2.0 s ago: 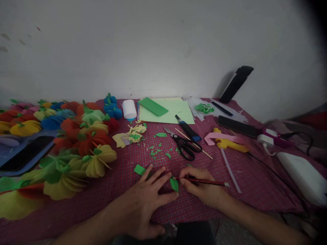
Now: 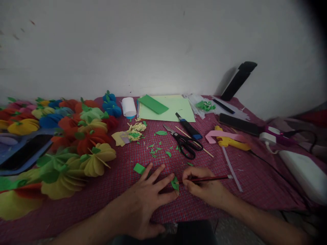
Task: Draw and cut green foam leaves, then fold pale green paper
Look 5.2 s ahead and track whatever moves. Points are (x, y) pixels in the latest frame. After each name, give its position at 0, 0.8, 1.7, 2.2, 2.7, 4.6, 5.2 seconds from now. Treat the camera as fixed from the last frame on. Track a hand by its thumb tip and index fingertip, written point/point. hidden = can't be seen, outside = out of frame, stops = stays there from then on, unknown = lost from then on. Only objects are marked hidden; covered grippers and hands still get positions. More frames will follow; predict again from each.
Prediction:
red pencil: (204, 179) (205, 179) (222, 167) (202, 180) (195, 180) hidden (175, 145)
green foam leaf: (175, 183) (175, 184) (174, 183) (174, 183) (174, 183) hidden (155, 151)
left hand: (159, 233)/(180, 194) (157, 232)/(181, 197) (163, 233)/(177, 200) (168, 233)/(174, 216) (182, 221)/(176, 192) (163, 200)/(169, 199) (144, 171)/(146, 164)
right hand: (186, 182)/(186, 186) (188, 184)/(188, 188) (202, 156)/(195, 157) (190, 178)/(186, 178) (185, 180)/(182, 181) unknown

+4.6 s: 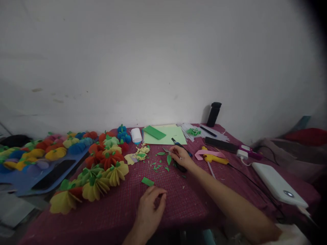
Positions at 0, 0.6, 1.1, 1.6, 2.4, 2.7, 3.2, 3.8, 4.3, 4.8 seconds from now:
red pencil: hidden (170, 158) (188, 174) (187, 184) (189, 173) (187, 178) stops
green foam leaf: hidden (157, 164) (167, 182) (171, 195) (172, 192) (171, 190) (170, 189) (171, 191) (171, 192) (172, 194)
left hand: (164, 194)/(168, 195) (151, 176)/(152, 172) (168, 183)/(169, 189) (161, 195)/(162, 203) (173, 216)/(176, 193) (177, 229)/(177, 194) (177, 232)/(176, 194) (174, 236)/(177, 197) (173, 238)/(177, 197) (161, 227)/(175, 200)

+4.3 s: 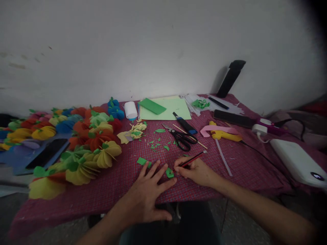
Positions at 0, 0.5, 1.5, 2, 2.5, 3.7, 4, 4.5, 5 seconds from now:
red pencil: (189, 161) (189, 160) (193, 163) (192, 163) (192, 164) (194, 164) (193, 164) (194, 166) (196, 166)
left hand: (171, 223)/(177, 180) (158, 210)/(174, 183) stops

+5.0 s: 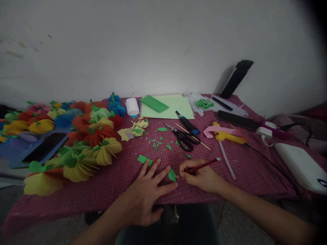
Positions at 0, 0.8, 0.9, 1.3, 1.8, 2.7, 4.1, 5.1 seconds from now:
red pencil: (199, 167) (198, 164) (196, 165) (195, 167) (198, 165) (198, 167) (207, 157) (205, 164)
green foam leaf: (172, 175) (172, 174) (171, 174) (172, 175) (172, 175) (172, 175) (171, 175) (169, 155)
right hand: (182, 174)/(182, 178) (179, 167)/(179, 170) (178, 169)/(177, 172) (176, 170)/(175, 173) (179, 170)/(178, 173) (178, 173)/(177, 176) (188, 160)/(188, 163) (193, 154)/(188, 149)

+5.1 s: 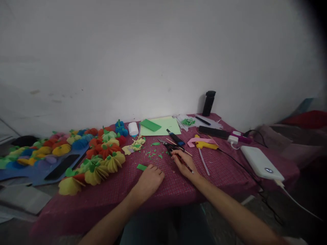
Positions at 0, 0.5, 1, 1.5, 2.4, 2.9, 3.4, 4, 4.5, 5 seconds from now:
red pencil: (184, 163) (183, 156) (183, 153) (181, 159) (134, 168) (129, 162) stops
green foam leaf: (161, 162) (160, 154) (156, 144) (155, 144) (155, 144) (155, 144) (154, 143) (156, 137) (159, 133) (158, 139)
small green foam rectangle: (142, 167) (142, 167) (142, 167) (143, 169) (141, 144) (142, 142) (141, 142) (144, 143) (142, 142) (147, 143)
left hand: (162, 178)/(164, 182) (156, 150)/(157, 154) (159, 133)/(158, 131) (141, 172)/(149, 164) (141, 143)/(141, 145) (142, 143)/(142, 144) (141, 143)/(141, 143) (142, 144)/(143, 146) (141, 143)/(142, 144) (146, 144)/(147, 146)
right hand: (174, 156)/(172, 154) (175, 153)/(173, 151) (173, 157)/(171, 157) (173, 158)/(169, 157) (147, 161)/(145, 161) (158, 143)/(154, 144) (155, 141)/(156, 144) (156, 136)/(157, 136) (159, 133)/(158, 134) (157, 136)/(156, 134)

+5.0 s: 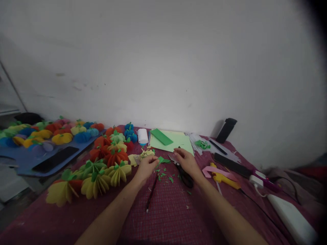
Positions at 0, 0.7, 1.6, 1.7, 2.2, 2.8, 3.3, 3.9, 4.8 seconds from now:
green foam leaf: (175, 159) (174, 170) (173, 173) (173, 174) (175, 176) (174, 181) (173, 178) stops
left hand: (160, 161)/(160, 163) (170, 170)/(168, 173) (169, 173)/(168, 173) (170, 174)/(168, 173) (168, 174)/(167, 174) (175, 178)/(172, 186) (175, 177)/(172, 183) (171, 171)/(170, 179) (174, 175)/(171, 184)
right hand: (174, 154)/(172, 151) (174, 171)/(174, 173) (178, 174)/(177, 175) (178, 174)/(177, 174) (180, 174)/(179, 176) (178, 181)/(176, 181) (173, 175)/(173, 180) (176, 172)/(179, 178) (176, 175)/(176, 180)

